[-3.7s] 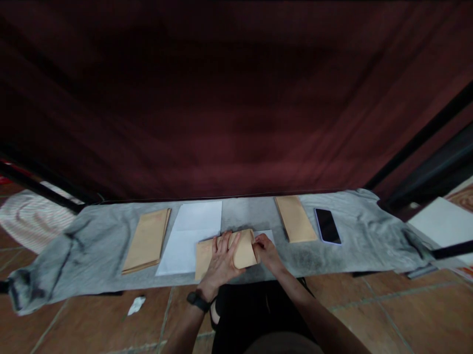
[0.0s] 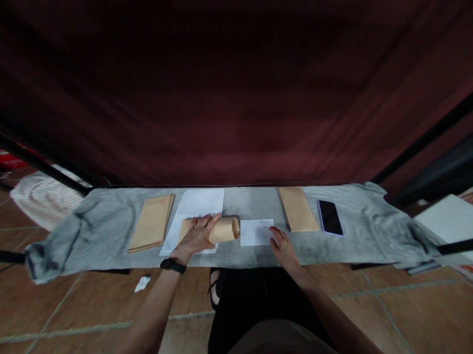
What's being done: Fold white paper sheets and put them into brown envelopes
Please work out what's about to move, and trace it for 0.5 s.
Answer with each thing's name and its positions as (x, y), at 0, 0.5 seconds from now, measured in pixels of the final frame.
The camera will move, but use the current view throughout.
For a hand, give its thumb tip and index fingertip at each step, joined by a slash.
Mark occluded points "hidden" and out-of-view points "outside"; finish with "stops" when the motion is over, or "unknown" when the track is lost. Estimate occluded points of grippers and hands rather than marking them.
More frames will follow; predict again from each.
right hand: (272, 240)/(266, 229) (258, 238)/(253, 227)

